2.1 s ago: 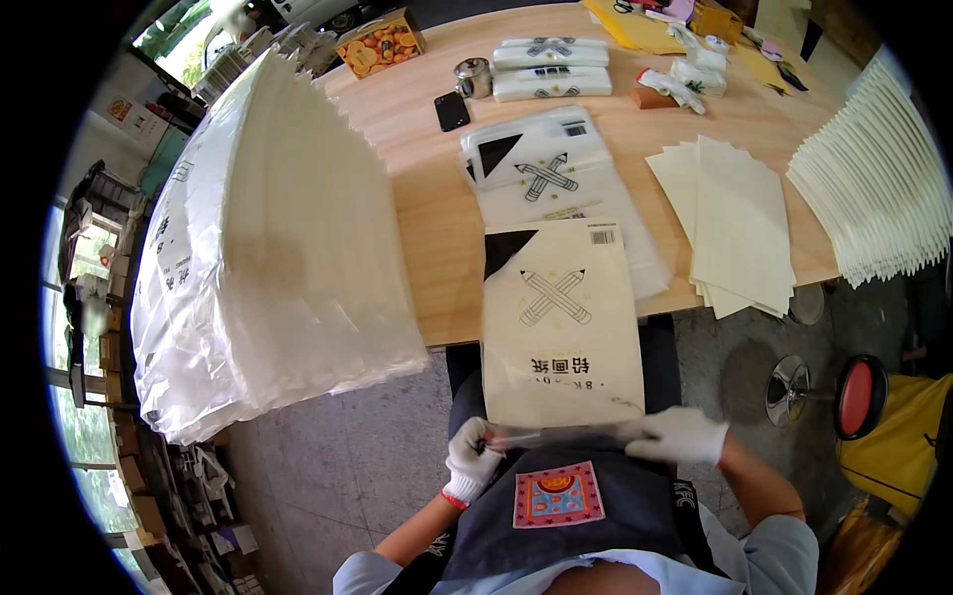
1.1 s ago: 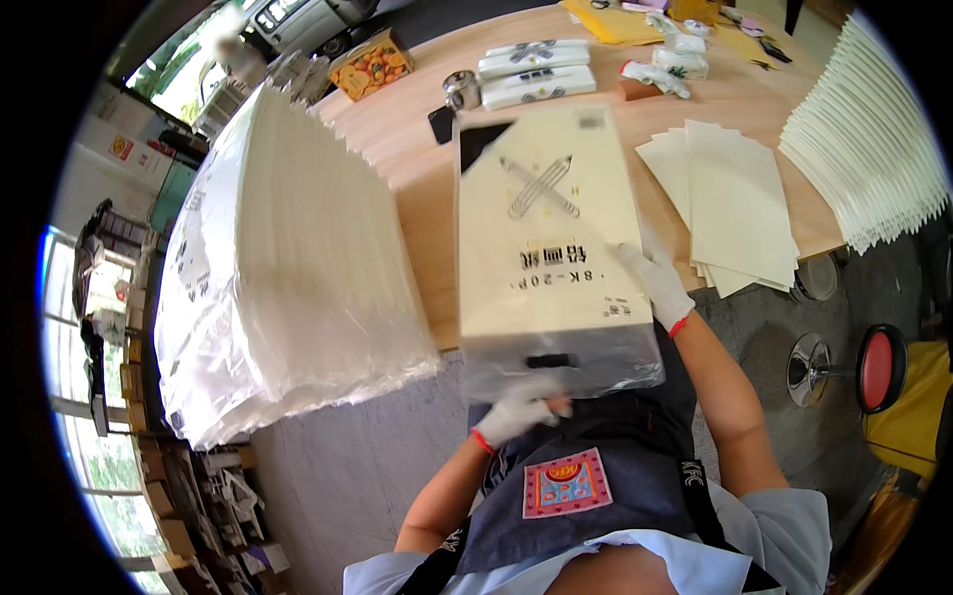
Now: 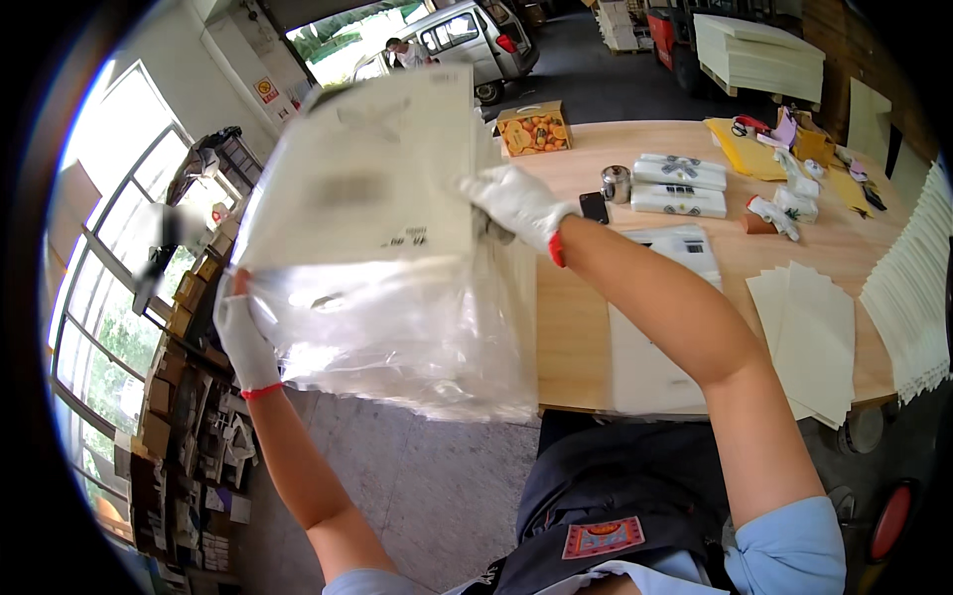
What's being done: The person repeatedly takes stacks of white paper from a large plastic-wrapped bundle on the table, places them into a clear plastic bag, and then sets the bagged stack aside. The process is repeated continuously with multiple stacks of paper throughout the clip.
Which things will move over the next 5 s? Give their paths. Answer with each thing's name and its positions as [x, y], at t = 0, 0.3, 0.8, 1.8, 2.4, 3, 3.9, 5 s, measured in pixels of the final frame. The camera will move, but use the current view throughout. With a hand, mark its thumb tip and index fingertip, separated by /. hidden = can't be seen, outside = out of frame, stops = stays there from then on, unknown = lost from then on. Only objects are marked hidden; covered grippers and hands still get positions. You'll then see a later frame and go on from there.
printed plastic bag filled with paper: [365, 186] [384, 218] stops
clear printed plastic bag: [663, 320] [663, 320] [699, 313] [740, 319] [702, 337] [691, 340] [677, 333] [671, 359]
thin stack of cream paper: [819, 339] [819, 339] [819, 339] [819, 339] [817, 341] [740, 393] [684, 396] [657, 412]
left hand: [232, 274]/[249, 266] [354, 385]/[350, 372] [676, 384]/[668, 382] [718, 373]/[733, 361] [692, 379]/[698, 373] [691, 388]/[696, 370] [672, 427]/[688, 388] [587, 433]/[579, 434]
right hand: [456, 182]/[466, 207] [535, 244]/[536, 278] [675, 449]/[667, 459] [679, 338]/[680, 345] [761, 383]/[772, 372] [764, 420]/[759, 413] [703, 412]/[703, 397] [709, 436]/[716, 438]

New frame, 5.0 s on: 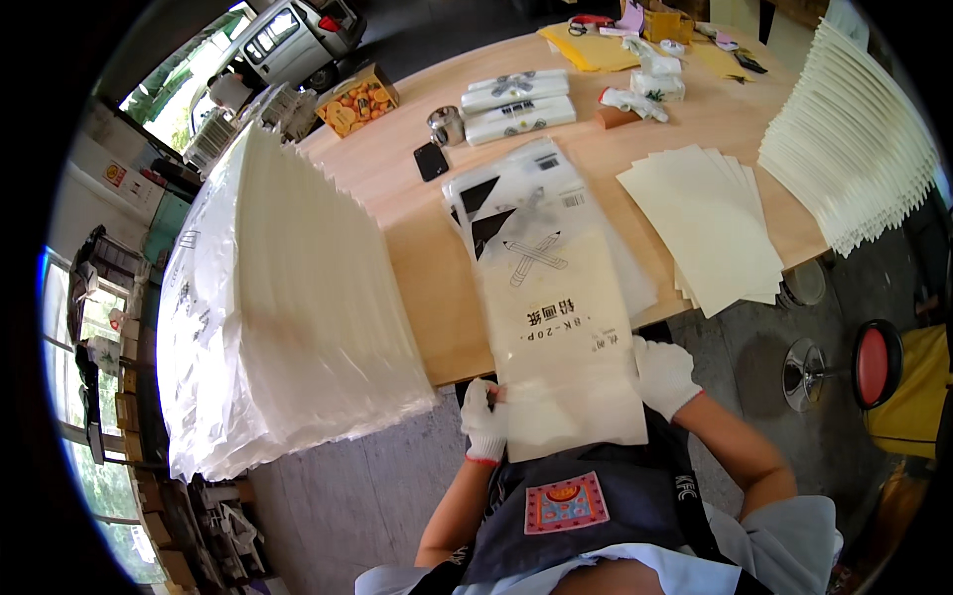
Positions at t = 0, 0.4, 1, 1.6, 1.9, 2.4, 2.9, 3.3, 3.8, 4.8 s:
clear printed plastic bag: [551, 297] [557, 357] [520, 300] [548, 312] [511, 283] [166, 269] [196, 285] stops
thin stack of cream paper: [566, 350] [559, 357] [523, 294] [549, 300] [510, 275] [176, 245] [214, 274] hidden hidden hidden
clear printed plastic bag: [514, 171] [514, 171] [514, 171] [514, 171] [514, 171] [514, 171] [514, 171] [549, 252] [551, 246] [593, 282]
left hand: [502, 392]/[495, 396] [513, 465]/[501, 474] [535, 405]/[541, 388] [498, 390]/[497, 393] [491, 366]/[480, 365] [135, 413]/[137, 397] [452, 414]/[454, 414] [579, 314]/[572, 311] [570, 309]/[566, 307] [651, 392]/[682, 379]
right hand: [633, 356]/[643, 356] [647, 419]/[659, 415] [575, 316]/[570, 314] [650, 390]/[644, 391] [579, 347]/[562, 339] [226, 239]/[267, 259] [505, 367]/[516, 382] [590, 396]/[587, 407] [591, 362]/[586, 372] [559, 283]/[560, 272]

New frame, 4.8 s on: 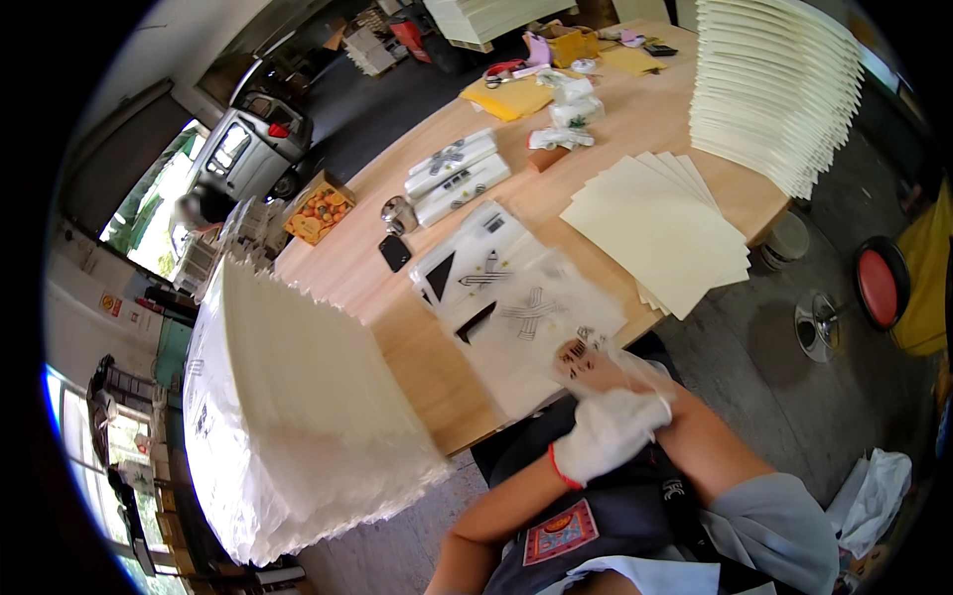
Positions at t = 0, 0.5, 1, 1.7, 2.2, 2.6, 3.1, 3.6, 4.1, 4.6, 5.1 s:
clear printed plastic bag: [548, 327] [524, 316] [517, 328] [493, 353] [421, 373] [467, 320] [493, 349] [526, 400] [526, 402] [489, 355] [526, 359]
thin stack of cream paper: [645, 234] [654, 227] [648, 311] [606, 307] [488, 355] [549, 345] [511, 367] [528, 402] [520, 397] [486, 347] [519, 346]
left hand: [633, 411]/[658, 390] [567, 361]/[575, 356] [604, 347]/[603, 333] [633, 371]/[609, 332] [399, 382]/[379, 335] [567, 395]/[572, 389] [580, 397]/[580, 389] [528, 493]/[524, 495] [510, 492]/[502, 501] [559, 431]/[565, 422] [487, 458]/[495, 461]
right hand: [529, 334]/[528, 323] [679, 318]/[676, 296] [640, 374]/[641, 352] [629, 331]/[629, 322] [580, 354]/[578, 345] [563, 328]/[551, 311] [588, 418]/[581, 399] [647, 433]/[661, 428] [602, 390]/[598, 386] [549, 355]/[552, 356] [644, 408]/[651, 410]

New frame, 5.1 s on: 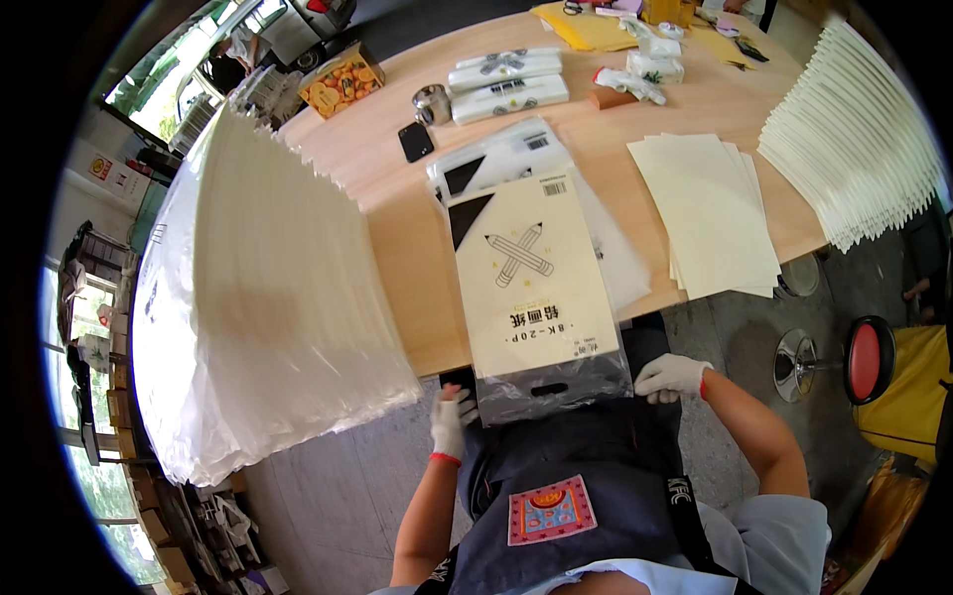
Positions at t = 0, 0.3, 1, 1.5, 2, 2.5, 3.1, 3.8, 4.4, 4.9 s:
clear printed plastic bag: [533, 295] [518, 286] [156, 301] [160, 289] stops
thin stack of cream paper: [532, 280] [516, 273] [165, 279] hidden hidden hidden hidden hidden hidden hidden
clear printed plastic bag: [506, 161] [506, 161] [506, 161] [506, 161] [539, 238] [546, 244] [582, 255] [553, 266] [561, 296] [467, 331]
thin stack of cream paper: [700, 214] [700, 214] [700, 214] [700, 214] [700, 214] [700, 214] [700, 214] [662, 286] [659, 295] [578, 322]
left hand: [458, 389]/[463, 393] [492, 343]/[491, 341] [161, 412]/[168, 406] [539, 343]/[532, 334] [554, 279]/[551, 283] [505, 210]/[507, 198] [585, 314]/[597, 298] [616, 306]/[618, 294] [625, 367]/[633, 307] [589, 381]/[584, 304]
right hand: [635, 383]/[639, 387] [602, 328]/[593, 327] [177, 253]/[237, 269] [605, 285]/[600, 300] [602, 328]/[596, 342] [590, 287]/[599, 300] [615, 310]/[618, 300] [668, 332]/[670, 313] [662, 321]/[659, 316] [612, 343]/[620, 321]

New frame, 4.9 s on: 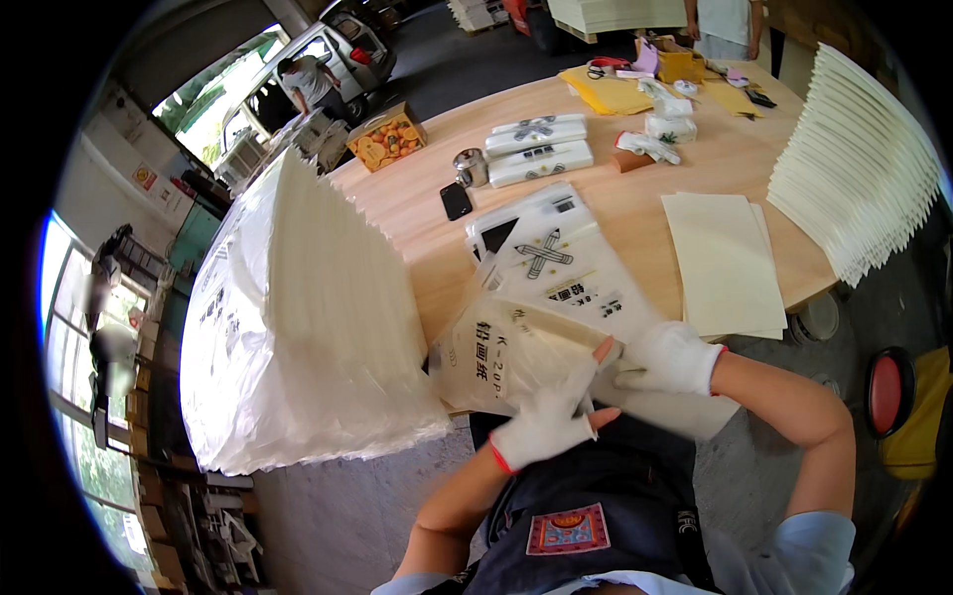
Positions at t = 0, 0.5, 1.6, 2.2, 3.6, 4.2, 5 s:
clear printed plastic bag: [499, 354] [510, 299] [550, 348] [550, 391] [567, 354] [197, 293] [226, 288]
thin stack of cream paper: [596, 364] [608, 374] [565, 378] [554, 385] [567, 342] [191, 277] hidden
left hand: [604, 416]/[601, 348] [559, 376]/[567, 347] [544, 441]/[544, 438] [511, 489]/[504, 494] [533, 421]/[533, 411] [131, 407]/[142, 389] [588, 367]/[580, 356]
right hand: [626, 383]/[634, 365] [628, 398]/[644, 386] [640, 401]/[645, 385] [647, 415]/[652, 420] [655, 409]/[652, 412] [310, 229]/[324, 256] [630, 372]/[623, 386]

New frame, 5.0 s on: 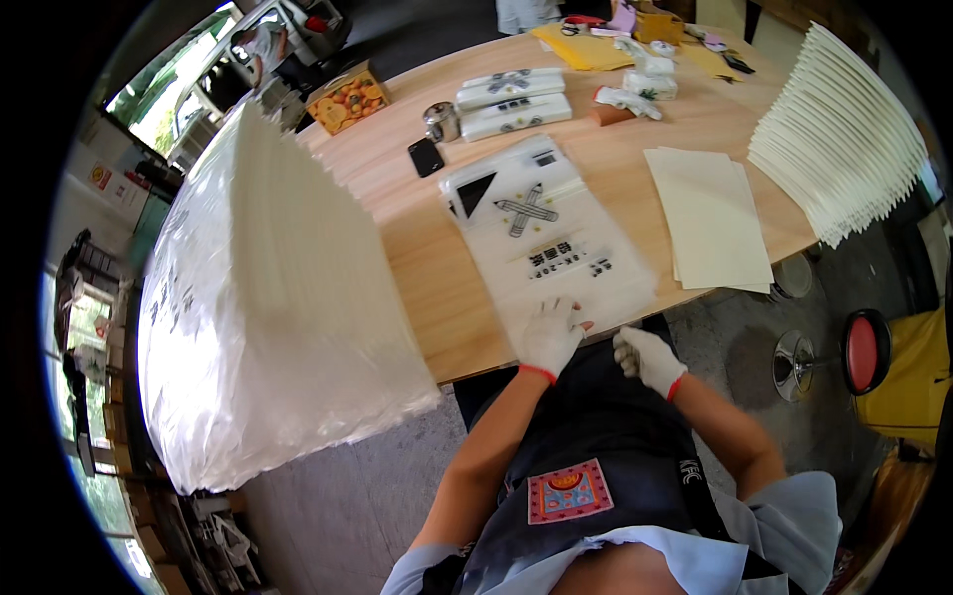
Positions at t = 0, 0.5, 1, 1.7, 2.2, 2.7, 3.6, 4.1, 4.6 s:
clear printed plastic bag: [546, 250] [545, 248] [557, 238] [597, 269] [552, 238] [533, 260] [516, 283] [564, 247] [555, 296]
thin stack of cream paper: [704, 217] [704, 217] [704, 217] [704, 217] [713, 215] [664, 291] [614, 324] [595, 277] [575, 331]
left hand: [579, 323]/[571, 313] [568, 295]/[565, 297] [529, 215]/[531, 214] [656, 366]/[678, 353] [623, 307]/[629, 305] [612, 319]/[614, 307] [604, 350]/[607, 294] [649, 331]/[670, 314] [531, 384]/[528, 382]
right hand: [623, 328]/[616, 342] [615, 329]/[607, 344] [610, 287]/[618, 305] [598, 303]/[605, 298] [682, 282]/[686, 265] [690, 322]/[692, 305] [635, 331]/[647, 319] [590, 311]/[589, 289] [641, 342]/[650, 332]

